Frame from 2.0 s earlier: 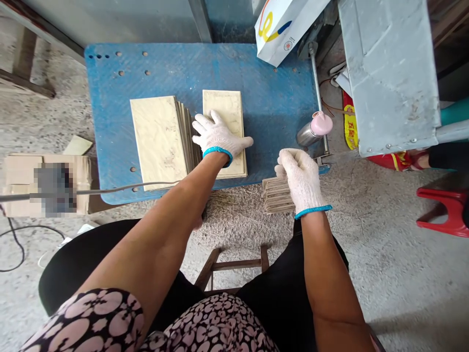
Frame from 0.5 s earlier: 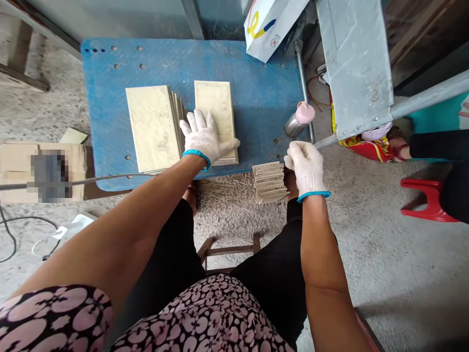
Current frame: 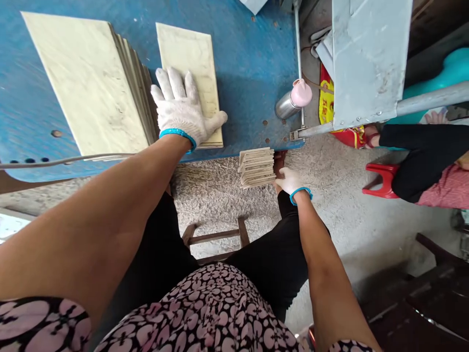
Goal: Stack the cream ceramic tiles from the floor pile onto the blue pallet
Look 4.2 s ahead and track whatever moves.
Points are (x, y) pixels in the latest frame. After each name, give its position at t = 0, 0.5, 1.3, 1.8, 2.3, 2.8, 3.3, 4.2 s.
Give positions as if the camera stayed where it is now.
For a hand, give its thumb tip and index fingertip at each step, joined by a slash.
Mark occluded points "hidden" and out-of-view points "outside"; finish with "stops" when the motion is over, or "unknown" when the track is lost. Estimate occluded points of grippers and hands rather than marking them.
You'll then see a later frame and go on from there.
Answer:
cream ceramic tile: hidden (259, 184) (246, 198) (272, 119) (248, 100) (245, 111) (243, 107) (243, 107)
right hand: (277, 181)/(277, 173) (268, 189)/(271, 181) (256, 193)/(259, 194) (305, 92)/(299, 100) (262, 54)/(258, 70) (255, 69)/(252, 87) (254, 88)/(253, 91) (276, 184)/(273, 185)

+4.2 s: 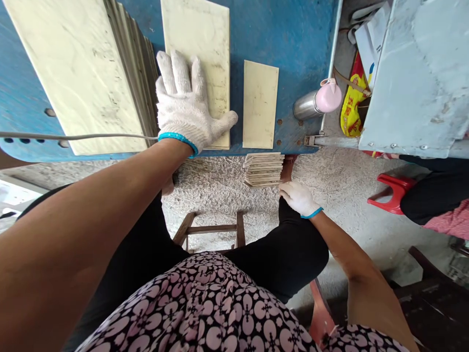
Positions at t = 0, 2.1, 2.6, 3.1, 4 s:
cream ceramic tile: (263, 184) hidden hidden (260, 109) (258, 97)

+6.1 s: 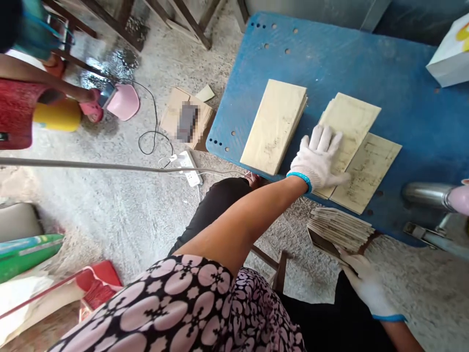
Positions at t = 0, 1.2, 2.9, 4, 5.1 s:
cream ceramic tile: (328, 245) (327, 251) hidden (373, 160) (378, 171)
right hand: (344, 264)/(339, 259) (354, 248)/(351, 248) unknown

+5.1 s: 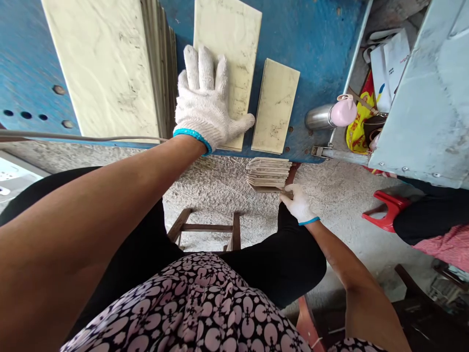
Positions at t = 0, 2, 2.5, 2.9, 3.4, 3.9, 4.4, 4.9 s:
cream ceramic tile: (267, 189) hidden (279, 109) (279, 109) (276, 107) (280, 97) (276, 104) (276, 104)

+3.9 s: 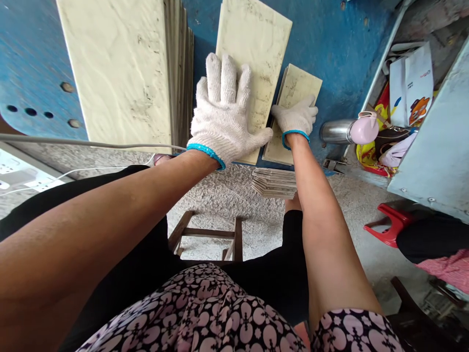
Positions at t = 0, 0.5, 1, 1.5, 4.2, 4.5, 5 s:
cream ceramic tile: (295, 106) (293, 115) (293, 115) (293, 115) hidden hidden hidden
cream ceramic tile: hidden hidden (274, 192) (273, 195) (296, 118) stops
right hand: (277, 102)/(295, 100) (303, 165)/(307, 157) (291, 204)/(285, 198) (290, 208)/(284, 206) (326, 74)/(314, 92) unknown

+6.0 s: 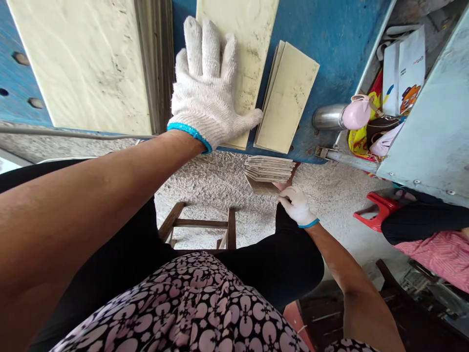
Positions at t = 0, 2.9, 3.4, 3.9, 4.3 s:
cream ceramic tile: (264, 187) (283, 107) (280, 104) (285, 96) (285, 96)
right hand: (280, 196)/(279, 197) (287, 62)/(309, 68) (279, 61)/(313, 59) (283, 192)/(279, 188) (282, 192)/(278, 187)

